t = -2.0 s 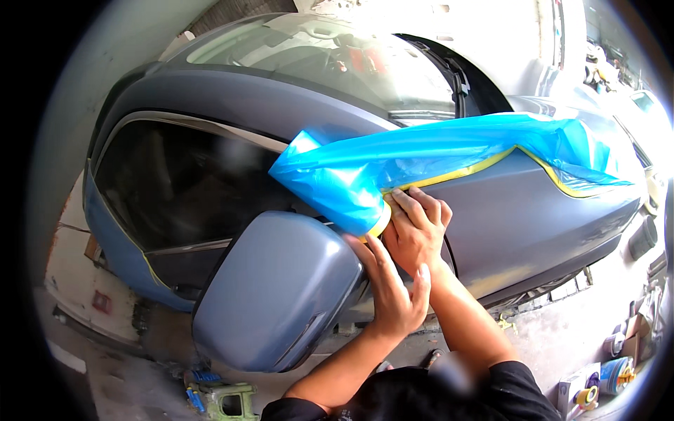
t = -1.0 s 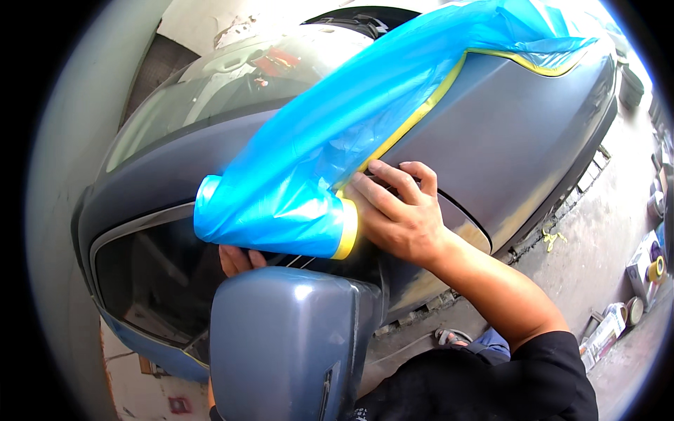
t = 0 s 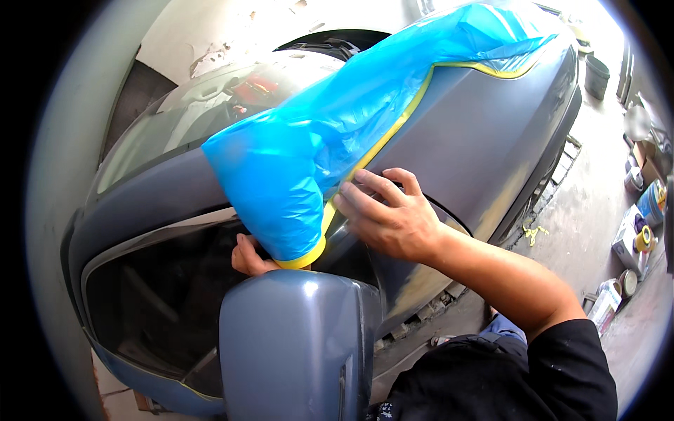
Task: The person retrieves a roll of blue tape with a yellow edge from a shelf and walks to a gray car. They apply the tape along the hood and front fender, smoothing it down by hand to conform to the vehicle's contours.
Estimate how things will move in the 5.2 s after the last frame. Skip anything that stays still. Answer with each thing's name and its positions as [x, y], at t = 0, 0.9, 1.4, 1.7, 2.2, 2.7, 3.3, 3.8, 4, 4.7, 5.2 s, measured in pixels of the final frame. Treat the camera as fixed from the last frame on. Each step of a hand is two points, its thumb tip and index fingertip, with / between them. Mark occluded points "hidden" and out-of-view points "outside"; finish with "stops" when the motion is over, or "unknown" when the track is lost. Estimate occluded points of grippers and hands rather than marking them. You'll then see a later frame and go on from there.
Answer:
roll of blue masking film with yellow tape edge: [270, 198] [241, 215] [179, 264] [210, 328] [208, 303] [216, 289] [232, 280] [240, 285] [242, 286] [231, 286] [236, 287]
left hand: [263, 231]/[227, 246] [265, 264]/[226, 251] [224, 294]/[212, 314] [255, 329]/[230, 346] [276, 335]/[223, 337] [269, 322]/[240, 336] [282, 314]/[256, 335] [294, 319]/[265, 342] [295, 319]/[266, 344] [274, 316]/[257, 331] [280, 311]/[257, 331]
right hand: [354, 228]/[333, 207] [356, 228]/[335, 206] [360, 222]/[342, 199] [366, 226]/[347, 208] [384, 235]/[389, 198] [411, 297]/[413, 321] [424, 299]/[417, 324] [415, 308]/[401, 331] [410, 310]/[396, 332] [394, 317]/[376, 336] [387, 323]/[368, 338]

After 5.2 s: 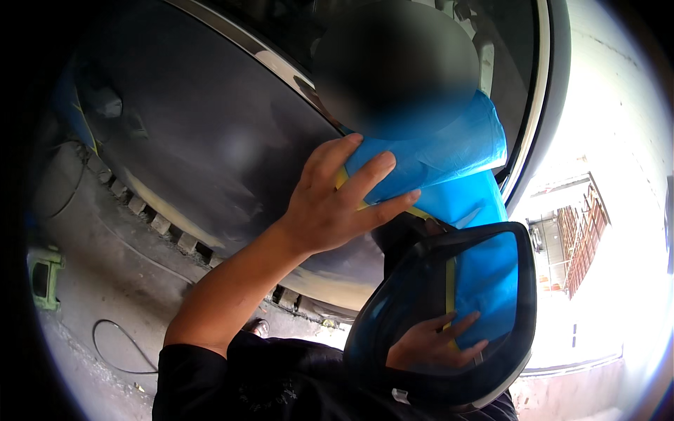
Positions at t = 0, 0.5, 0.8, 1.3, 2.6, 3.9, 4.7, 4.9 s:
roll of blue masking film with yellow tape edge: [427, 153] [434, 129] [442, 118] [440, 119] [413, 122] [424, 114] [363, 229] [362, 241]
left hand: [379, 192]/[416, 199] [393, 179]/[428, 181] [401, 162]/[440, 166] [402, 159]/[432, 161] [372, 166]/[411, 171] [368, 162]/[421, 153] [293, 229]/[318, 212] [286, 225]/[330, 212]
right hand: [450, 311]/[482, 314] [452, 309]/[484, 308] [450, 298]/[477, 292] [438, 265]/[440, 246] [407, 296]/[391, 267] [361, 212]/[415, 204] [317, 189]/[363, 181] [319, 195]/[385, 191]

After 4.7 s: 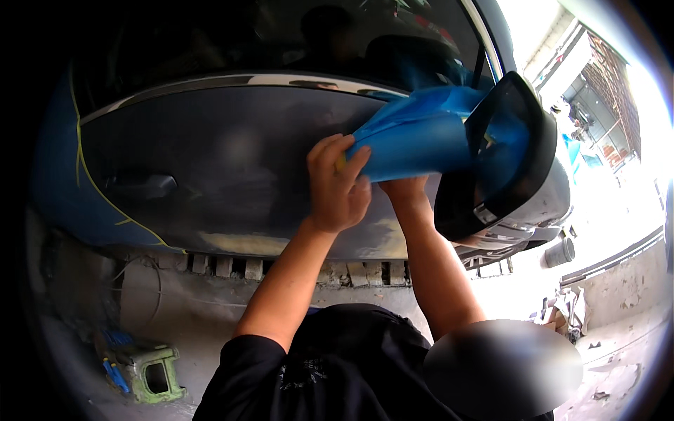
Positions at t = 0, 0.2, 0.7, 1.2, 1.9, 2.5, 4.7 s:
roll of blue masking film with yellow tape edge: [409, 147] [415, 158] [409, 150] [215, 43] [229, 37] [257, 20] hidden
left hand: [361, 178]/[370, 151] [355, 180]/[377, 147] [352, 165]/[366, 133] [216, 84]/[189, 75] [247, 78]/[219, 64] [280, 76]/[220, 52] unknown
right hand: [366, 152]/[394, 123] [371, 156]/[415, 123] [375, 155]/[411, 124] [398, 137]/[432, 113] [410, 132]/[434, 110] [437, 134]/[459, 115] [406, 132]/[429, 108]

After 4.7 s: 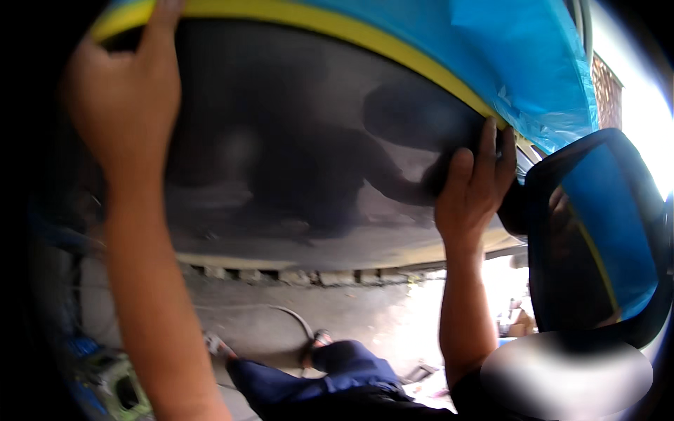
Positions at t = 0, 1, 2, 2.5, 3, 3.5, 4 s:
right hand: [460, 148]/[488, 118] [422, 125]/[467, 110] [465, 145]/[483, 123] [470, 130]/[487, 125] [428, 120]/[461, 109] [402, 116]/[431, 87] [253, 125]/[277, 52]

